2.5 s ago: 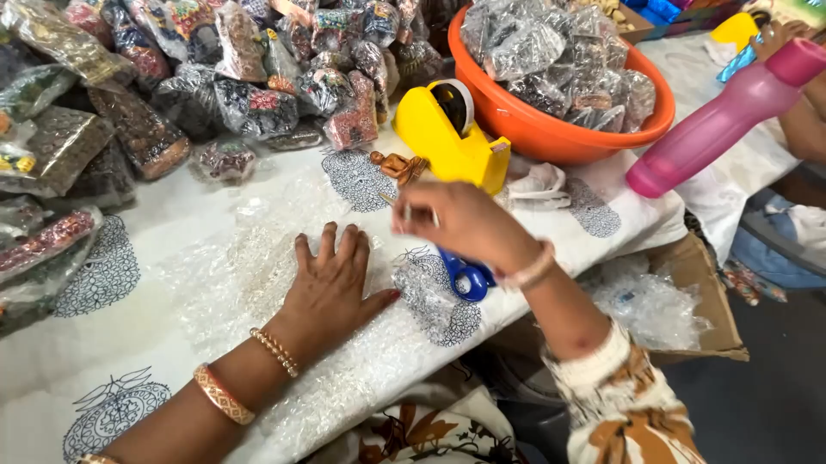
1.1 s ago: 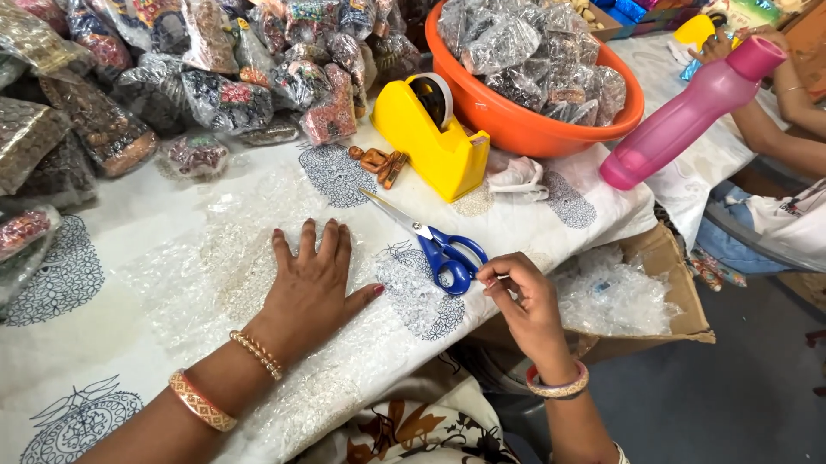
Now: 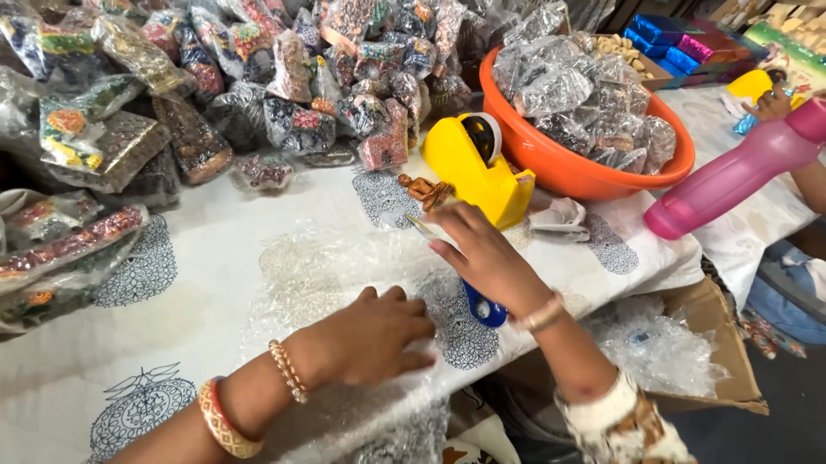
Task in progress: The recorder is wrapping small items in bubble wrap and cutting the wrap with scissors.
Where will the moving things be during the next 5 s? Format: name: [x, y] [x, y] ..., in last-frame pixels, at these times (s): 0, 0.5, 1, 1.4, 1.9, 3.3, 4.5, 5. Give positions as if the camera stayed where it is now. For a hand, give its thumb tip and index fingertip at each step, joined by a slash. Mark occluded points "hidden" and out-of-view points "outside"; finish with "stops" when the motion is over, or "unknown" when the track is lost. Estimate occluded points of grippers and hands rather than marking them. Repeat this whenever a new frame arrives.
blue-handled scissors: [470, 286] [470, 286] [479, 270] [512, 303] [547, 368] [508, 339] [490, 321] [485, 318]
clear bubble wrap sheet: [346, 342] [313, 311] [296, 315] stops
left hand: [429, 368]/[425, 340] [375, 345]/[375, 322] [398, 301]/[396, 262] [423, 321]/[432, 284] [423, 319]/[440, 280] [427, 321]/[424, 276] [430, 322]/[408, 271] [429, 327]/[404, 275]
right hand: [431, 247]/[426, 217] [404, 243]/[408, 224] [494, 308]/[499, 285] [528, 333]/[524, 295] [566, 406]/[548, 361] [525, 368]/[507, 354] [498, 346]/[489, 334] [493, 346]/[488, 329]

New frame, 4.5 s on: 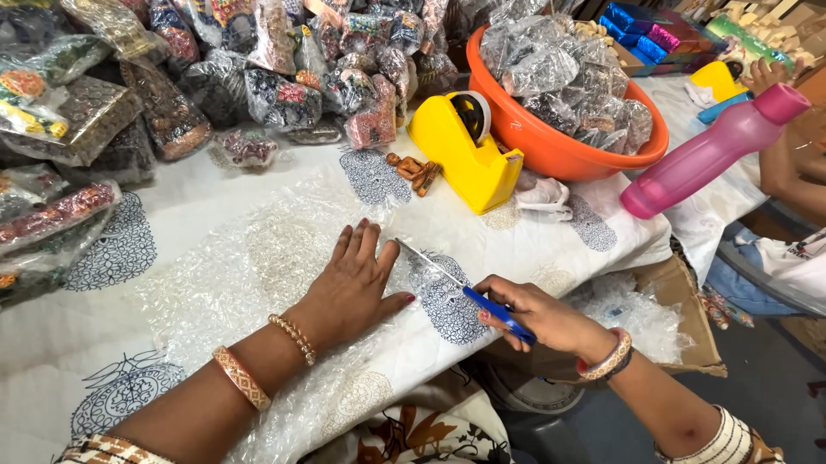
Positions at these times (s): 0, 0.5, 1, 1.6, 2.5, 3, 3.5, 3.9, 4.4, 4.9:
blue-handled scissors: [470, 293] [464, 290] [455, 282] [443, 276] [446, 272] [470, 289] [459, 289] [452, 290] [450, 295] [455, 296]
clear bubble wrap sheet: [277, 303] [278, 299] [281, 298] [283, 289] [292, 303] [306, 308] [320, 314] [325, 321] stops
left hand: [412, 296]/[388, 247] [411, 301]/[384, 251] [413, 298]/[383, 249] [386, 249]/[372, 230] [335, 203]/[330, 179] [354, 216]/[352, 202] [362, 221]/[361, 193] [368, 224]/[364, 191] [374, 229]/[369, 189] [371, 230]/[368, 189]
right hand: [478, 317]/[469, 306] [474, 316]/[468, 301] [464, 309]/[458, 291] [456, 305]/[450, 281] [462, 315]/[444, 276] [495, 321]/[468, 292] [488, 322]/[457, 290] [475, 316]/[449, 284] [473, 327]/[449, 288] [482, 319]/[452, 295]

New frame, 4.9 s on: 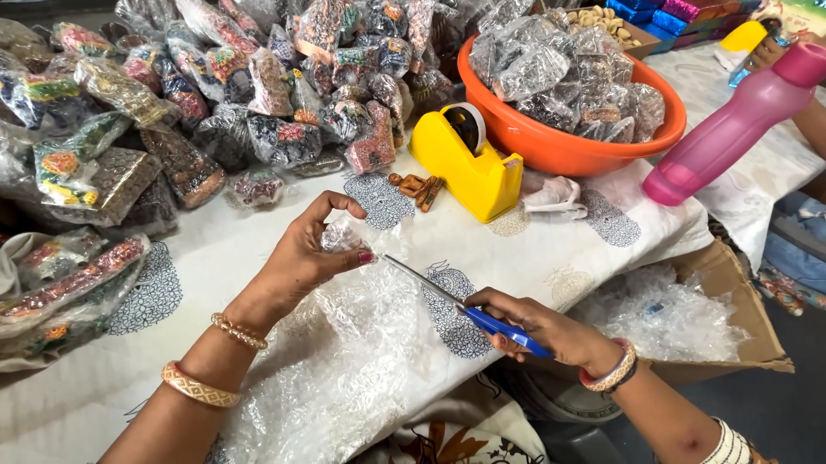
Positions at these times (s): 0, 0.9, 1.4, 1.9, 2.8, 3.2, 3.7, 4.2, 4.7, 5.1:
clear bubble wrap sheet: [338, 351] [339, 355] [335, 357] [340, 357] [345, 350] [352, 350] [356, 351] [362, 351] [361, 351] [362, 360]
left hand: [370, 257]/[363, 219] [370, 261]/[367, 219] [371, 262]/[368, 219] [380, 268]/[376, 223] [348, 230]/[320, 179] [354, 232]/[323, 180] [358, 234]/[326, 180] [373, 244]/[339, 186] [376, 244]/[338, 188] [385, 257]/[358, 195]
right hand: [492, 334]/[463, 312] [496, 349]/[466, 317] [497, 355]/[470, 319] [480, 346]/[456, 317] [486, 345]/[459, 305] [482, 339]/[455, 305] [482, 330]/[458, 303] [478, 332]/[450, 300] [470, 333]/[455, 304] [469, 331]/[452, 298]

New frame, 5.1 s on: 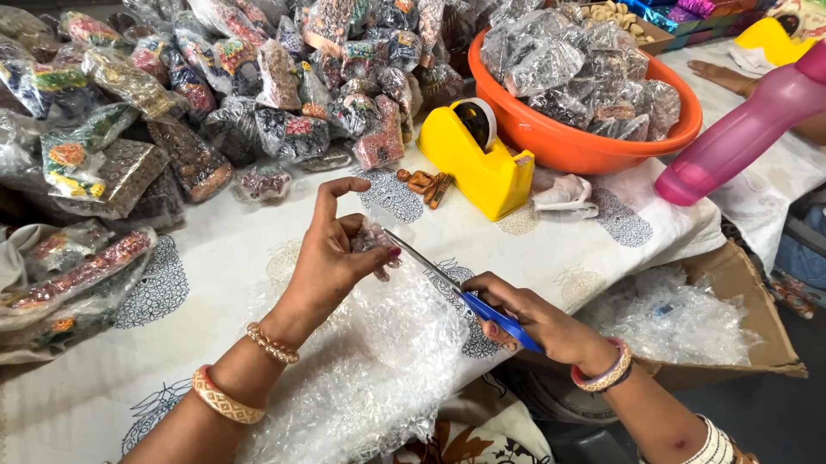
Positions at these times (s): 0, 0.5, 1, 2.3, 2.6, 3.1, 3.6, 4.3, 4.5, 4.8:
blue-handled scissors: [467, 298] [468, 294] [469, 295] [470, 300] [469, 298] [505, 244] [502, 255] [510, 264] stops
clear bubble wrap sheet: [368, 354] [368, 354] [356, 367] [362, 364] [368, 364] [352, 364] [347, 361] [354, 372] [353, 370] [321, 340]
small clear wrap offcut: hidden hidden hidden hidden hidden hidden hidden [430, 277] [514, 265] [659, 290]
left hand: [393, 251]/[366, 187] [385, 240]/[377, 193] [385, 246]/[375, 196] [390, 262]/[390, 208] [393, 266]/[401, 224] [366, 256]/[374, 226] [367, 254]/[380, 225] [387, 275]/[400, 234] [364, 262]/[380, 235] [319, 230]/[323, 215]
right hand: [476, 328]/[459, 294] [477, 325]/[463, 292] [477, 328]/[461, 292] [480, 335]/[462, 298] [485, 332]/[468, 296] [498, 278]/[508, 239] [524, 290]/[506, 251] [456, 279]/[452, 273] [541, 264]/[538, 260] [692, 303]/[696, 300]

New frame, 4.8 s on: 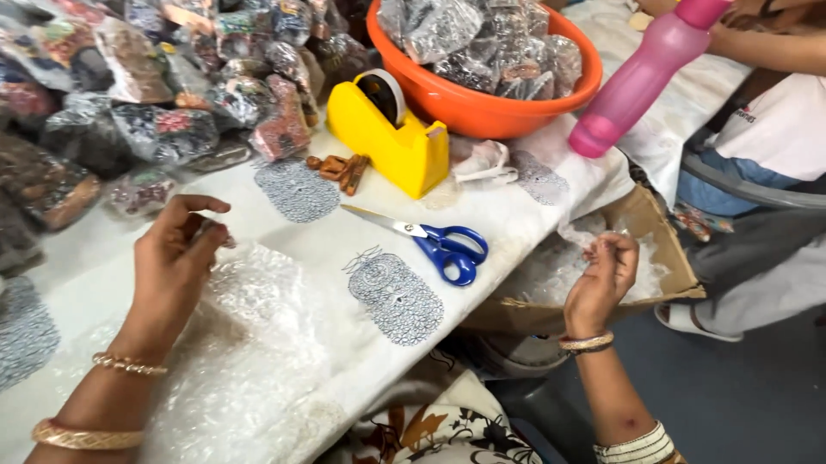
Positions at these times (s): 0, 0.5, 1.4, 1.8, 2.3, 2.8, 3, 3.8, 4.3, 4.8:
clear bubble wrap sheet: [245, 348] [231, 349] [236, 353] [236, 351] [209, 332] [215, 296] [218, 299] [239, 324] [243, 307] [244, 308]
left hand: [222, 229]/[224, 211] [223, 230]/[223, 211] [228, 224]/[223, 210] [211, 215]/[204, 200] [153, 191]/[147, 175] [213, 223]/[207, 195] [277, 274]/[272, 226] [150, 332]/[139, 256] [309, 292]/[290, 231] [313, 288]/[286, 226]
right hand: [606, 243]/[609, 239] [523, 280]/[524, 272] [519, 278]/[512, 256] [542, 250]/[542, 268] [339, 271]/[338, 251] [306, 178]/[288, 163] [312, 165]/[297, 145] [306, 265]/[277, 214] [298, 211]/[307, 192] [307, 226]/[304, 211]

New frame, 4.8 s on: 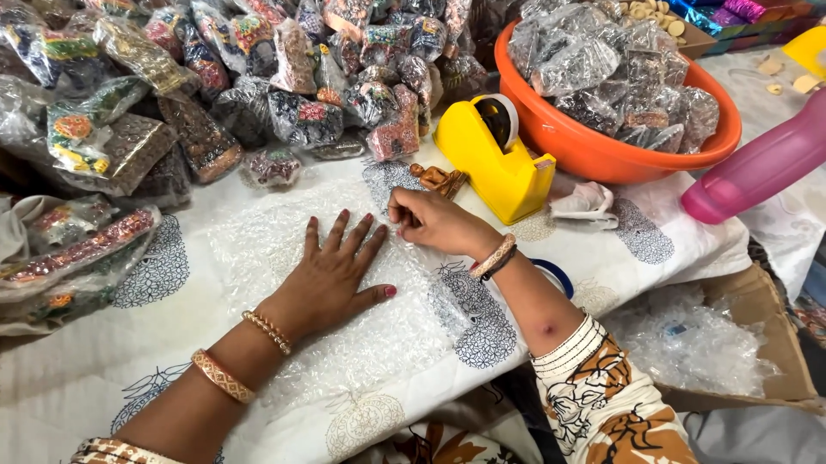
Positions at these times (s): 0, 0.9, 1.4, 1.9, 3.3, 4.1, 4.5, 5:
blue-handled scissors: [550, 271] [550, 271] [550, 271] [550, 271] [550, 271] [568, 238] [563, 240] [584, 233]
clear bubble wrap sheet: [329, 294] [333, 286] [334, 285] [329, 289] [342, 291] [350, 261] [350, 261] [379, 280]
left hand: [395, 291]/[382, 228] [415, 323]/[408, 270] [414, 331]/[427, 274] [413, 329]/[439, 288] [345, 255]/[335, 201] [355, 298]/[368, 238] [351, 309]/[361, 245] [409, 298]/[436, 246]
right hand: [399, 232]/[400, 217] [415, 261]/[415, 228] [426, 216]/[433, 203] [453, 294]/[459, 281] [456, 308]/[467, 300] [571, 260]/[571, 228] [567, 260]/[569, 230] [454, 238]/[449, 218]

